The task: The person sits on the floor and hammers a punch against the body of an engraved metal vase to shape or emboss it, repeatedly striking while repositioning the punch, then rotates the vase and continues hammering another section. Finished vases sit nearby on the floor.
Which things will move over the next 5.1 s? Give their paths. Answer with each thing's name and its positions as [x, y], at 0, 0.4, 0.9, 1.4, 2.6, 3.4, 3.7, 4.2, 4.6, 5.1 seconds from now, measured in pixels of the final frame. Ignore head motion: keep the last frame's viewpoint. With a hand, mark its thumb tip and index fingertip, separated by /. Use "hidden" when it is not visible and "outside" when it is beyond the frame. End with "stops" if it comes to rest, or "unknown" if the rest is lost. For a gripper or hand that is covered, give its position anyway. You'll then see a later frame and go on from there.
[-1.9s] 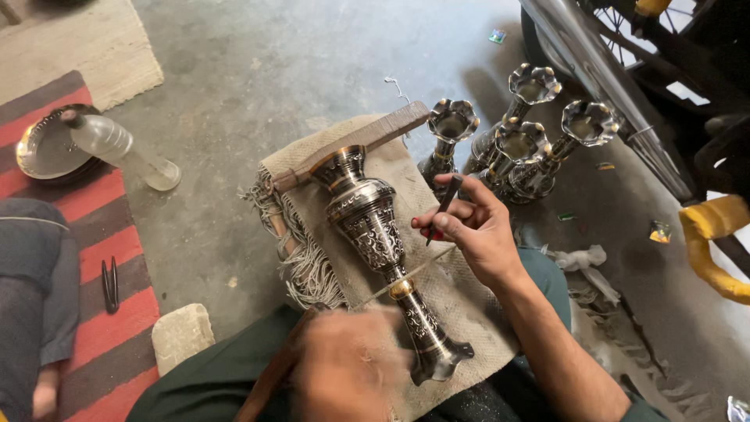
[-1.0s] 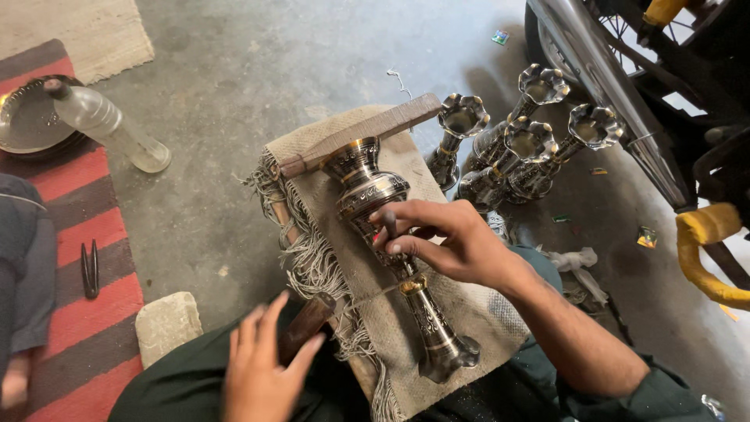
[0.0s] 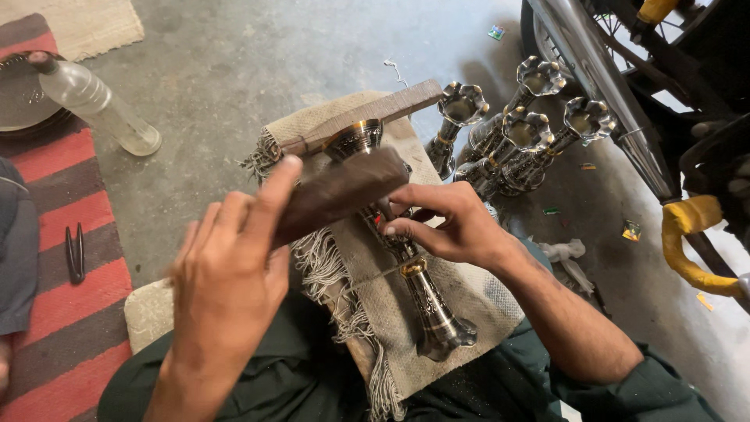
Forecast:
engraved metal vase: [393, 234] [393, 234] [393, 234] [393, 234] [393, 234] [384, 232] [372, 197] [371, 197] [375, 196] [374, 192]
dark wooden mallet: [299, 211] [293, 216] [281, 200] [296, 216] [250, 294] [295, 331] [295, 331] [295, 331] [295, 331] [289, 314]
small dark metal punch: [388, 215] [387, 214] [387, 211] [390, 215] [461, 167] [452, 204] [452, 202] hidden hidden hidden
light brown wooden bar: [364, 118] [364, 118] [364, 118] [364, 118] [364, 118] [364, 118] [364, 118] [364, 118] [355, 95] [584, 242]
left hand: [281, 245]/[288, 160] [271, 246]/[283, 167] [276, 242]/[254, 159] [272, 242]/[296, 168] [243, 331]/[241, 266] [480, 330]/[483, 315] [466, 300]/[454, 288] [462, 303]/[454, 290] [463, 310]/[459, 286] [301, 328]/[276, 298]
right hand: [391, 231]/[378, 200] [390, 230]/[383, 208] [392, 228]/[383, 196] [389, 228]/[379, 211] [457, 177]/[458, 149] [438, 205]/[442, 183] [440, 207]/[442, 186] [473, 172]/[469, 170] [396, 105]/[399, 95] [565, 294]/[585, 279]

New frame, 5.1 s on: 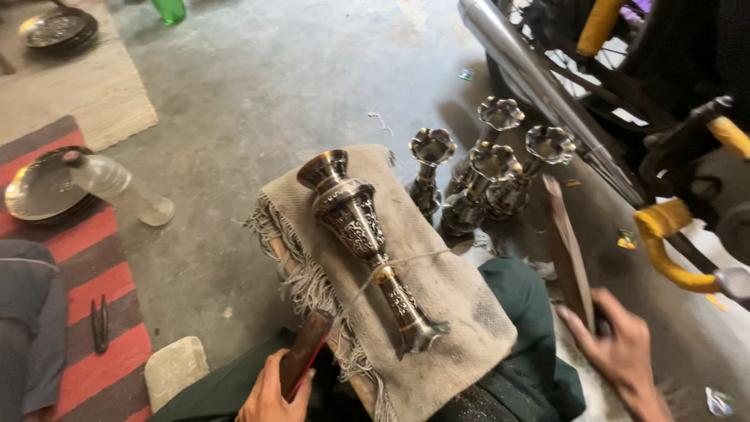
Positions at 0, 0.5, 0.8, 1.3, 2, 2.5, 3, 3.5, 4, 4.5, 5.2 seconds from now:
dark wooden mallet: [298, 360] [312, 376] [321, 394] [316, 404] [310, 416] [290, 298] [284, 276] [282, 264] [280, 278] [293, 269] [281, 280]
small dark metal punch: hidden hidden hidden hidden [369, 228] [367, 229] [369, 234] [364, 229] [365, 235] [358, 234] [351, 243]
light brown wooden bar: [568, 258] [634, 392] [634, 392] hidden hidden hidden hidden hidden hidden hidden hidden
left hand: [311, 373]/[286, 346] [328, 388]/[307, 352] [328, 390]/[299, 355] [426, 347]/[436, 316] outside/[303, 404] [296, 333]/[264, 278] [285, 295]/[280, 218] [274, 291]/[272, 219] [269, 290]/[271, 225] [273, 308]/[258, 235] [263, 317]/[256, 246]
right hand: [561, 311]/[579, 294] [543, 410]/[550, 391] [548, 396]/[543, 369] [524, 266]/[513, 253] [375, 248]/[359, 229] [371, 246]/[355, 218] [369, 247]/[359, 229] [370, 245]/[355, 219] [366, 249]/[350, 229] [368, 250]/[349, 226] [364, 256]/[338, 235]

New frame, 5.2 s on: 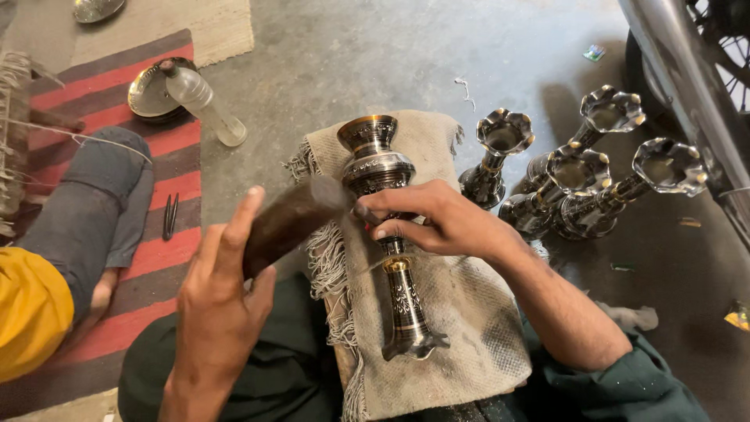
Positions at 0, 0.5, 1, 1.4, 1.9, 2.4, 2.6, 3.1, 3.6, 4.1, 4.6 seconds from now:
dark wooden mallet: [275, 234] [264, 283] [273, 227] [300, 217] [280, 203] [294, 212] [279, 207] [286, 225] [283, 212] [284, 224] [290, 207]
small dark metal punch: [369, 217] [383, 206] [381, 213] [383, 215] [379, 212] [378, 214] [376, 217] [379, 220] [378, 213] [386, 207] [396, 207]
left hand: [263, 262]/[262, 193] [301, 299]/[271, 248] [280, 266]/[253, 198] [280, 245]/[291, 166] [270, 248]/[274, 160] [264, 248]/[279, 171] [258, 250]/[278, 172] [261, 253]/[276, 172] [266, 246]/[269, 161] [268, 258]/[271, 178] [272, 254]/[282, 164]
right hand: [379, 234]/[358, 204] [384, 226]/[368, 194] [386, 233]/[376, 198] [386, 231]/[382, 212] [387, 229]/[373, 200] [388, 232]/[373, 206] [386, 236]/[369, 206] [387, 236]/[369, 214] [385, 231]/[371, 200] [389, 226]/[375, 194] [394, 227]/[383, 201]

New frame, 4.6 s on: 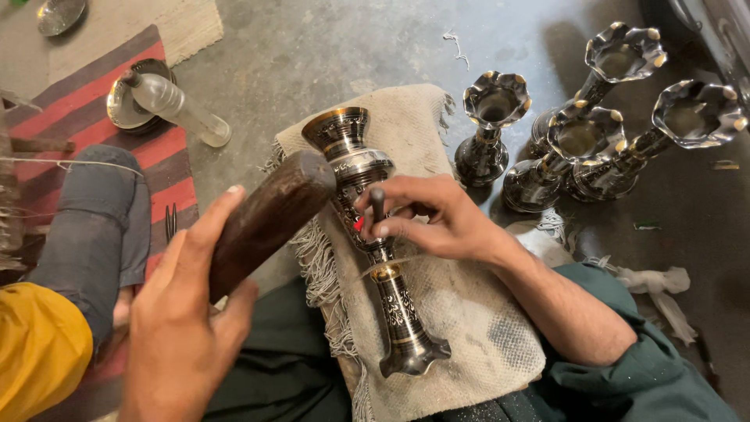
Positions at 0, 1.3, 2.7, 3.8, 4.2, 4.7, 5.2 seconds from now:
dark wooden mallet: [248, 237] [259, 227] [248, 243] [269, 180] [259, 195] [269, 196] [254, 206]
small dark metal punch: [377, 207] [376, 219] [381, 193] [373, 200] [370, 200] [369, 200] [364, 205]
left hand: [247, 281]/[232, 190] [240, 244]/[263, 157] [294, 263]/[271, 231] [259, 222]/[272, 135] [266, 230]/[251, 134] [246, 230]/[255, 150] [241, 235]/[244, 145]
right hand: [378, 230]/[361, 203] [381, 232]/[368, 219] [379, 218]/[364, 180] [379, 222]/[367, 192] [377, 223]/[362, 190] [374, 223]/[364, 198] [370, 222]/[356, 205]

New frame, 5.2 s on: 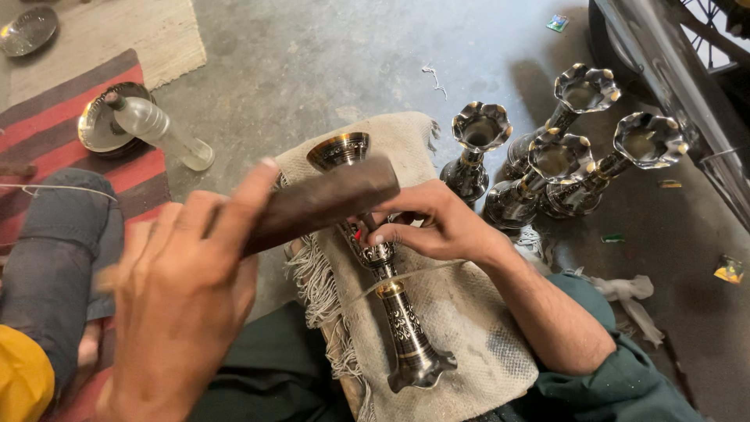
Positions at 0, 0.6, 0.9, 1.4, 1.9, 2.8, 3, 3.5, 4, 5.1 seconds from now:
dark wooden mallet: [272, 223] [253, 233] [249, 303] [315, 375] [317, 372] [305, 355] [256, 294] [267, 209] [245, 183] [272, 202]
small dark metal punch: [368, 223] [365, 221] [436, 186] [470, 236] [497, 254] [365, 214] [364, 211] [370, 217] [366, 209] [372, 214]
left hand: [251, 253]/[261, 165] [232, 259]/[252, 176] [257, 333]/[237, 275] [327, 364]/[311, 322] [464, 359]/[475, 342] [315, 351]/[307, 315] [290, 318]/[275, 279] [249, 232]/[259, 161] [258, 224]/[225, 137] [267, 227]/[280, 153]
right hand: [375, 238]/[361, 222] [374, 240]/[364, 224] [429, 198]/[425, 177] [464, 246]/[464, 222] [490, 261]/[494, 236] [368, 236]/[361, 193] [365, 234]/[356, 195] [369, 234]/[362, 206] [367, 233]/[359, 194] [372, 231]/[368, 213]

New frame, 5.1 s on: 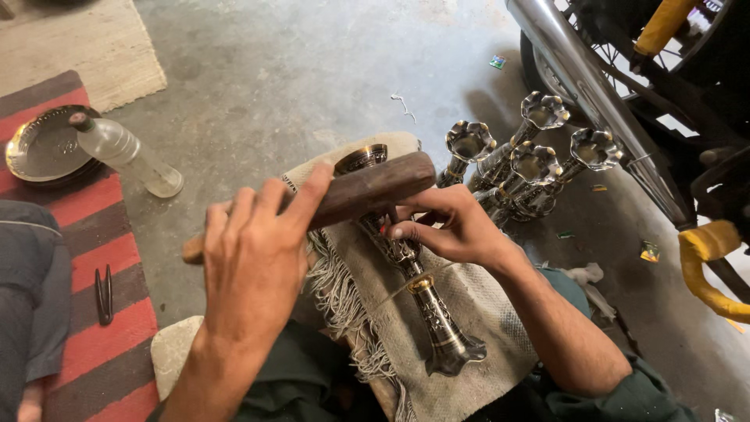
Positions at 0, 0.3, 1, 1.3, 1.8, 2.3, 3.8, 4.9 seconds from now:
dark wooden mallet: [322, 205] [322, 187] [297, 221] [319, 369] [356, 380] [356, 380] [319, 206] [305, 203]
small dark metal punch: [393, 218] [391, 213] [403, 201] [488, 200] [485, 230] [480, 228] [403, 217] [401, 218]
left hand: [298, 235]/[322, 162] [309, 228]/[299, 143] [267, 265]/[276, 201] [319, 368]/[309, 327] [466, 372]/[469, 342] [485, 355]/[493, 343] [297, 244]/[306, 165] [277, 209]/[318, 157]
right hand: [393, 234]/[389, 217] [398, 232]/[386, 201] [405, 214]/[395, 189] [483, 210]/[482, 193] [472, 235]/[477, 218] [469, 234]/[475, 220] [399, 237]/[402, 201] [396, 235]/[394, 203]

